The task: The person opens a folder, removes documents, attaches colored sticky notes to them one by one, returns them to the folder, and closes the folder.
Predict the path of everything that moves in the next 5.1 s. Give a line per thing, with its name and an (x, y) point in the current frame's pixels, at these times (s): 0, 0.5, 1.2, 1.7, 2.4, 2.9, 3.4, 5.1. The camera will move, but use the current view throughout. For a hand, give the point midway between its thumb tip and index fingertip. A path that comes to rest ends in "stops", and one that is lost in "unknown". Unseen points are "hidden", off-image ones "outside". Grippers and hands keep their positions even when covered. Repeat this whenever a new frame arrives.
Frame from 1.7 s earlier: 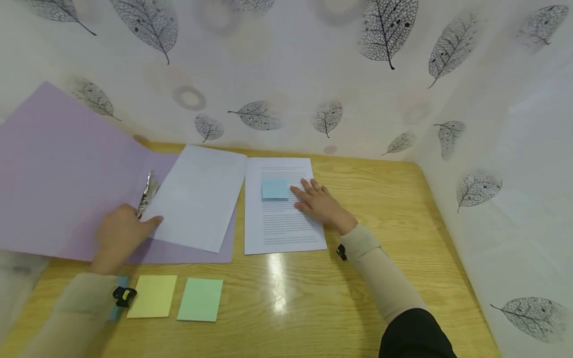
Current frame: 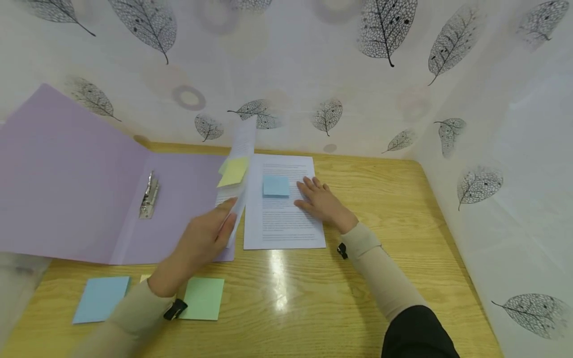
white printed document with sticky notes: (271, 199) (280, 197) (282, 202) stops
left hand: (234, 209) (275, 217) (305, 227) (312, 225) (254, 205) (257, 211) (259, 217) (15, 259)
right hand: (297, 192) (309, 186) (326, 178) (311, 185) (309, 186) unknown

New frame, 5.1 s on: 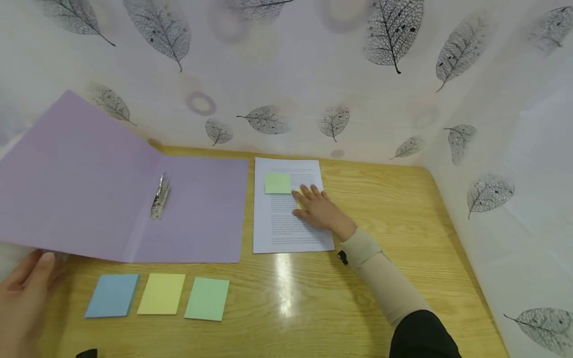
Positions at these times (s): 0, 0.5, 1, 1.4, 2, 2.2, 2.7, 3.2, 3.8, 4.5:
purple folder: (136, 203) (136, 201) (140, 200) (144, 200) (160, 199) (161, 199) (162, 199) (164, 199) (167, 198) (186, 199)
left hand: (37, 253) (56, 237) unknown
right hand: (293, 201) (294, 201) (301, 197) (307, 203) (298, 211) (280, 234) (272, 244) (270, 249) (260, 250) (281, 220)

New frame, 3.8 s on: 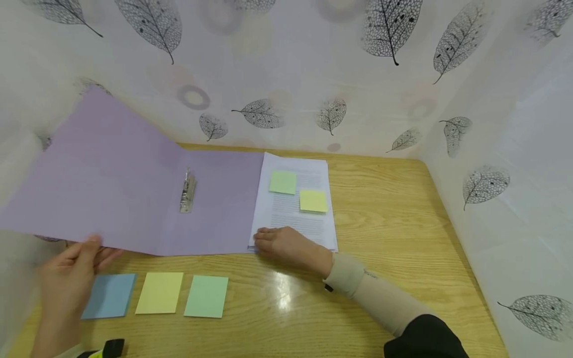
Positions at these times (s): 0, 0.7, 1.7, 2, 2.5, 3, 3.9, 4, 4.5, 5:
purple folder: (161, 196) (182, 196) (191, 195) (203, 196) stops
white printed document with sticky notes: (295, 203) (291, 207) (273, 202) (267, 203) (266, 203) (267, 203) (270, 201) (270, 201) (264, 201) (264, 201)
left hand: (102, 234) (127, 234) (142, 236) (153, 237) (175, 250) (233, 241) (239, 237) (238, 237) (237, 232) (234, 226)
right hand: (258, 247) (279, 216) (294, 195) (288, 195) (305, 190) (305, 208) (301, 207) (300, 205) (293, 205) (290, 201)

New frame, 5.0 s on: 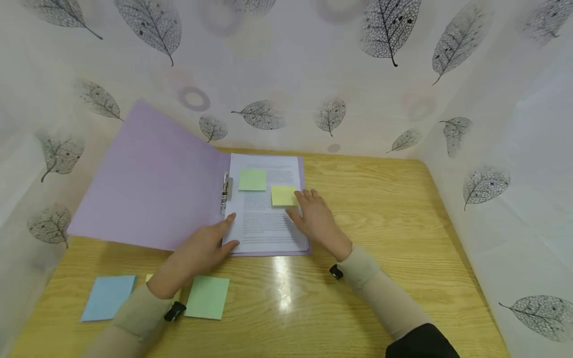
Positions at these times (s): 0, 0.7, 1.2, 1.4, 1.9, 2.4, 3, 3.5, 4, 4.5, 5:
left hand: (234, 227) (218, 179) (216, 169) (219, 170) (218, 166) (219, 174) (218, 198) (217, 196) (221, 210) (225, 213) (216, 214)
right hand: (289, 202) (260, 202) unknown

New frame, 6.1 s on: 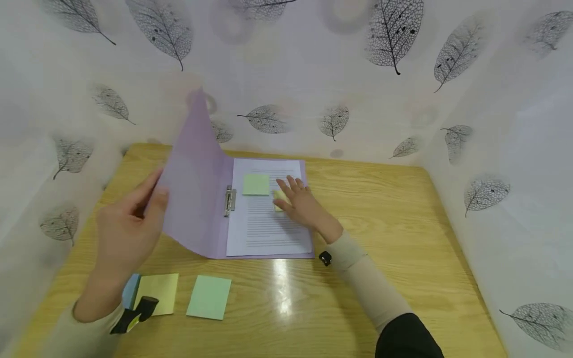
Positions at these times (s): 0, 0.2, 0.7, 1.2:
purple folder: (228, 201) (258, 202) (271, 203) (273, 207)
left hand: (163, 182) (231, 193) (310, 241) (263, 214)
right hand: (276, 190) (298, 165) (302, 180) (299, 203)

